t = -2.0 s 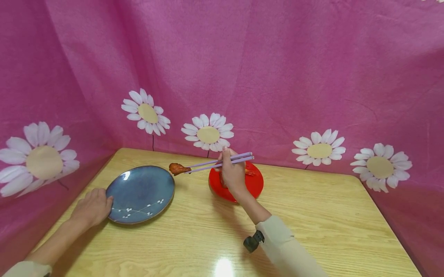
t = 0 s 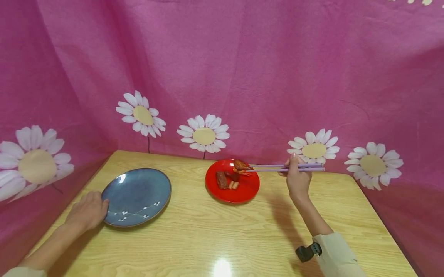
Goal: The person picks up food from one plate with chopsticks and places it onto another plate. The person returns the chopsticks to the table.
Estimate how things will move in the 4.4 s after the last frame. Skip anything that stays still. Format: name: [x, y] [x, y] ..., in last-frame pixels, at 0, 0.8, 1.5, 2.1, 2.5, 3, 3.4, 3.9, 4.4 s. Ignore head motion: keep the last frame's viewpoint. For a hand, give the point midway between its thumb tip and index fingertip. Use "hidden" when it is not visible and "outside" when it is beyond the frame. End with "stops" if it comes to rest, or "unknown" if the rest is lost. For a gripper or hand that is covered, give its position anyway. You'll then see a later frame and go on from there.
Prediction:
purple chopsticks: [284, 168] [287, 177] [286, 179] [284, 180] [288, 178] [292, 181] [292, 188] [287, 199] [282, 210]
brown chicken drumstick: [241, 166] [246, 175] stops
right hand: [289, 158] [292, 166] [290, 170] [288, 169] [291, 168] [291, 172] [287, 182] [281, 195] [275, 207]

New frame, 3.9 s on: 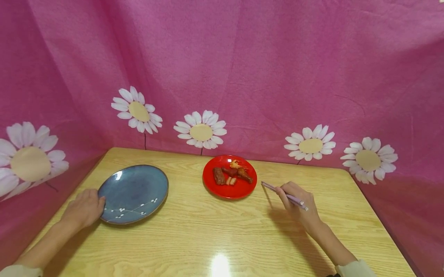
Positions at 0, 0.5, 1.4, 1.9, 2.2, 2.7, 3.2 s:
purple chopsticks: [284, 195] [279, 206] [274, 220] [273, 223] stops
right hand: [278, 191] [272, 202] [271, 219] [272, 224] [272, 222] [273, 225] [281, 212]

